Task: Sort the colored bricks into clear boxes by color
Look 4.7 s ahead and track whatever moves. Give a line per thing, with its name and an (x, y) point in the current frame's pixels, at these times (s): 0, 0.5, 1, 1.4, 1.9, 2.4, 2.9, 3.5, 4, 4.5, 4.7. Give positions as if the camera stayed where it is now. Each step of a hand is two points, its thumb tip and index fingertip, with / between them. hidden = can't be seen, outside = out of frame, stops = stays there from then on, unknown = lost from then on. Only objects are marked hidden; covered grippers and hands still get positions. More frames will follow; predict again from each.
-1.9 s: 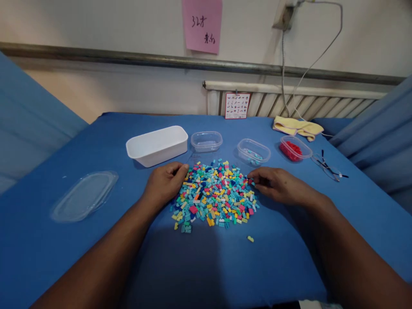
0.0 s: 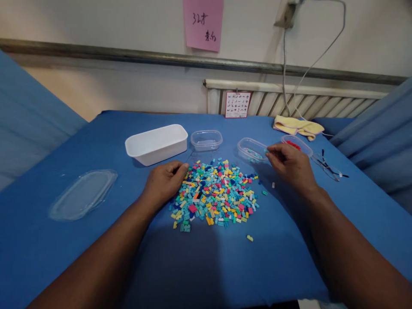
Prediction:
light blue brick: hidden hidden hidden hidden hidden hidden hidden (241, 179) (261, 157) hidden hidden
right hand: (269, 155)/(267, 150) (255, 177)/(246, 176) (259, 178)/(252, 178) (256, 182)/(254, 182) (248, 177)/(246, 177) (248, 179)/(245, 179) (246, 180)/(243, 180) (249, 183)/(243, 181) (266, 162)/(260, 159) (265, 174)/(259, 173) (278, 179)/(275, 181)

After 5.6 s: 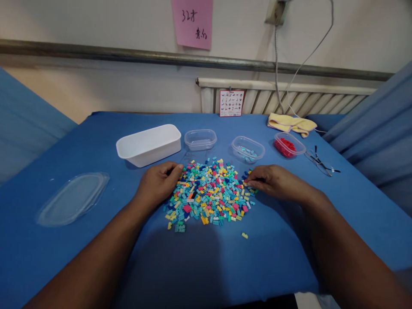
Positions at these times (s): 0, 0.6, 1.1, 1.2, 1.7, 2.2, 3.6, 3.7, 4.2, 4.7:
right hand: (248, 184)/(245, 187) (259, 194)/(255, 196) (260, 205)/(255, 209) (257, 207)/(255, 211) (258, 181)/(248, 179) (254, 166)/(248, 164) (246, 190)/(242, 191) (248, 187)/(242, 188) (251, 197)/(247, 200) (256, 194)/(247, 197)

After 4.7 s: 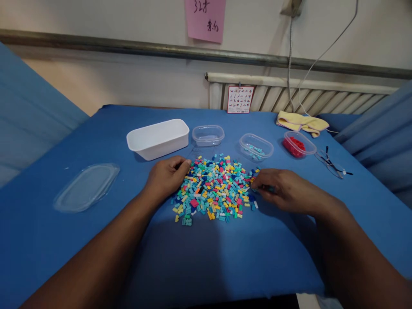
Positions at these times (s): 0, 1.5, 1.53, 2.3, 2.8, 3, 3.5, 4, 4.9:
light blue brick: hidden (254, 172) (254, 172) (273, 145) hidden hidden hidden hidden hidden
right hand: (263, 192)/(254, 194) (260, 176)/(255, 175) (260, 177)/(255, 176) (276, 149)/(272, 145) (250, 176)/(243, 175) (252, 176)/(243, 175) (251, 177)/(243, 174) (253, 184)/(247, 186) (256, 178)/(249, 179)

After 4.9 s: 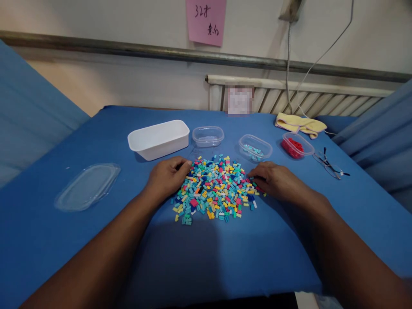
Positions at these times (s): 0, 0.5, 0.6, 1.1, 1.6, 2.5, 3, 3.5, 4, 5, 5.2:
light blue brick: hidden hidden hidden hidden hidden hidden hidden hidden (246, 170) (260, 142) hidden
right hand: (255, 179)/(248, 179) (250, 176)/(246, 175) (246, 175)/(242, 175) (250, 176)/(244, 175) (250, 175)/(245, 174) (251, 179)/(247, 179) (256, 175)/(248, 174) (252, 173)/(248, 173) (252, 173)/(249, 173) (262, 144)/(258, 141) (252, 159)/(246, 157)

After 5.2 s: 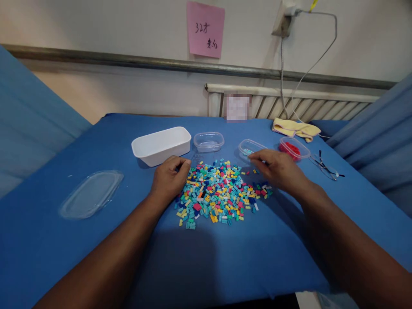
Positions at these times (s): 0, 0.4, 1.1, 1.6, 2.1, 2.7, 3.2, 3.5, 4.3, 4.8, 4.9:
light blue brick: hidden hidden hidden hidden (237, 171) (263, 147) hidden hidden hidden hidden hidden
right hand: (253, 162)/(247, 161) (248, 183)/(244, 187) (244, 183)/(238, 181) (242, 170)/(240, 175) (243, 174)/(236, 175) (267, 152)/(260, 148) (242, 177)/(237, 178) (243, 180)/(238, 181) (247, 183)/(238, 183) (242, 180)/(240, 185) (243, 178)/(240, 182)

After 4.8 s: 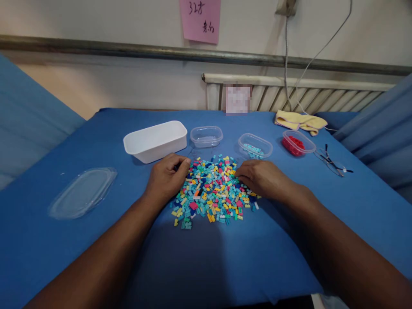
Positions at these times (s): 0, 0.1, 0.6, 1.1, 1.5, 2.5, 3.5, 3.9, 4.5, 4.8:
light blue brick: hidden (236, 174) (249, 159) (265, 141) hidden hidden hidden hidden hidden hidden
right hand: (240, 177)/(238, 182) (241, 175)/(238, 179) (248, 160)/(248, 160) (267, 143)/(264, 141) (268, 147)/(264, 144) (257, 195)/(257, 201) (259, 179)/(252, 180) (258, 183)/(251, 185) (255, 186)/(250, 185) (255, 185)/(251, 186)

